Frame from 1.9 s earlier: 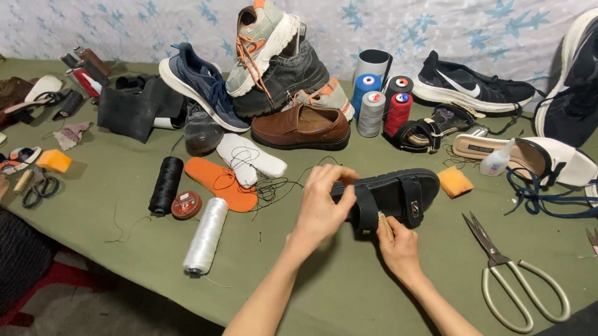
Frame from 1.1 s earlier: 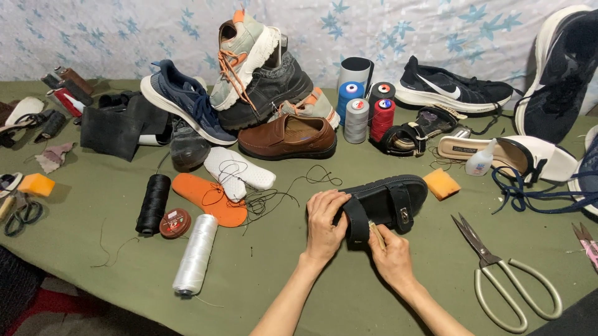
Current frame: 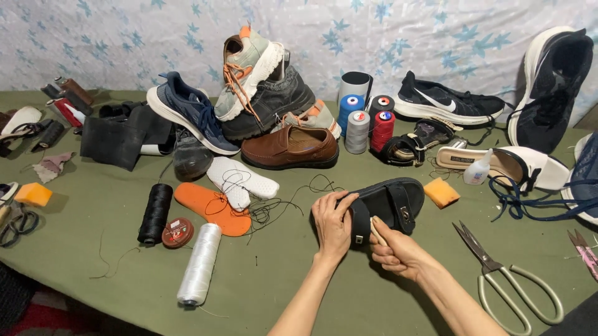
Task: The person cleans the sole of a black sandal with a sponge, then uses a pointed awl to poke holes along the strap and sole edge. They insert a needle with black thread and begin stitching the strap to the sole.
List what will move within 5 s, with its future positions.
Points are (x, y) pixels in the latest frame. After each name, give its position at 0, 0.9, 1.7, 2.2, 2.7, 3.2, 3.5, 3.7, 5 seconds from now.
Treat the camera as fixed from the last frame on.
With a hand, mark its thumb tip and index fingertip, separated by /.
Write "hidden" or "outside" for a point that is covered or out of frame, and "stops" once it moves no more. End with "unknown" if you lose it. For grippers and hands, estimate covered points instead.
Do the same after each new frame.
black two-strap sandal: (372, 210) (370, 212) (370, 212) (371, 214) (373, 217) (373, 223) (373, 223) (372, 222) (379, 219)
wooden-handled awl: (376, 231) (373, 211) (373, 214) (375, 223) (377, 233) (380, 248) (377, 248) (372, 248) hidden
left hand: (344, 208)/(357, 194) (353, 198)/(355, 203) (356, 198)/(357, 199) (356, 198)/(358, 197) (353, 209)/(357, 202) (349, 235)/(357, 230) (346, 236)/(353, 232) (337, 236)/(345, 233) (371, 251)/(377, 248)
right hand: (373, 218)/(375, 241) (377, 218)/(383, 222) (378, 226)/(379, 220) (379, 224)/(379, 215) (381, 249)/(378, 224) (383, 260)/(384, 250) (379, 261)/(382, 248) (367, 251)/(377, 247) (385, 245)/(386, 244)

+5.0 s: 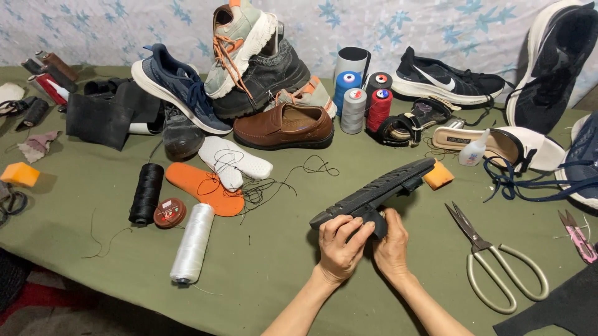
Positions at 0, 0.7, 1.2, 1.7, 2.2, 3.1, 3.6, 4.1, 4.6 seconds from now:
black two-strap sandal: (374, 196) (386, 194) (381, 189) (370, 189) (366, 192) (366, 195) stops
left hand: (364, 228)/(370, 224) (382, 224)/(384, 220) (369, 215)/(376, 211) (351, 205)/(358, 202) (343, 202)/(353, 185) (346, 182)/(354, 179) (350, 175)/(349, 180) (355, 180)/(354, 179) (353, 182)/(353, 181)
right hand: (378, 223)/(380, 222) (378, 221)/(384, 221) (381, 225)/(382, 211) (380, 223)/(376, 208) (375, 225)/(375, 210) (372, 203)/(374, 218) (368, 200)/(375, 203) (371, 207)/(373, 206) (372, 205)/(372, 205)

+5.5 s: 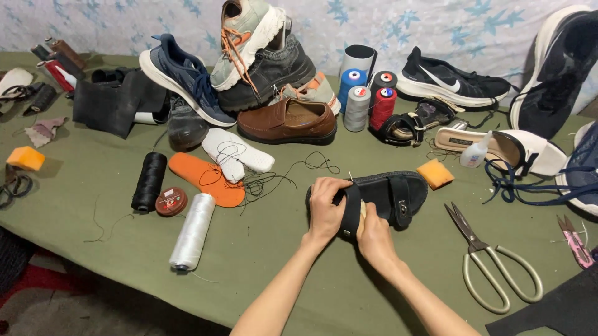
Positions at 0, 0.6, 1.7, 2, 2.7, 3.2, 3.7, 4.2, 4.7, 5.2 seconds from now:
wooden-handled awl: (363, 209) (362, 223) (370, 219) (371, 221) (371, 220) (371, 220) (370, 219) (370, 218) stops
loose length of black thread: (315, 162) (315, 162) (315, 162) (315, 162) (315, 162) (315, 162) (315, 162) (317, 163) (316, 163) (326, 180)
left hand: (346, 193)/(351, 186) (335, 216)/(341, 215) (341, 206)/(351, 197) (341, 206)/(350, 198) (341, 204)/(348, 193) (342, 202)/(346, 191) (304, 178)/(314, 166) (304, 162)/(300, 163) (313, 125)/(311, 131) (325, 172)/(324, 174)
right hand: (363, 216)/(364, 215) (363, 230)/(364, 218) (372, 225)/(369, 216) (372, 226)/(371, 220) (372, 225)/(370, 219) (372, 227)/(371, 224) (372, 227)/(370, 223) (370, 226)/(368, 224) (367, 225)/(367, 225) (364, 224)/(366, 227)

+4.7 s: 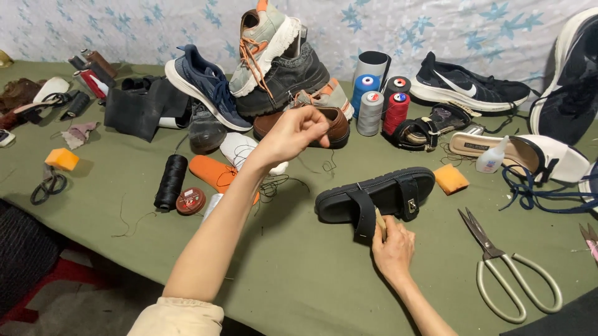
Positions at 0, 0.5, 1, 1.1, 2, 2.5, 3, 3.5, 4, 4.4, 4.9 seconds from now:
loose length of black thread: (328, 163) (336, 179) (390, 134) (388, 142) (297, 181) (303, 198) (291, 211) (335, 164) (360, 164) (310, 197) (300, 202)
left hand: (326, 127)/(324, 133) (337, 171)/(336, 174) (404, 45)/(400, 51) (391, 57)/(386, 62) (281, 181)/(278, 187) (311, 187)/(309, 189) (312, 196)/(314, 197) (328, 166)/(329, 161) (350, 170)/(358, 162) (307, 200)/(314, 192) (290, 204)/(295, 192)
right hand: (380, 227)/(380, 227) (376, 226)/(379, 229) (378, 226)/(378, 226) (378, 226)/(377, 227) (377, 222)/(379, 242) (378, 223)/(373, 236) (377, 223)/(371, 230) (377, 224)/(370, 227) (375, 224)/(378, 237) (375, 224)/(374, 233) (376, 225)/(377, 237)

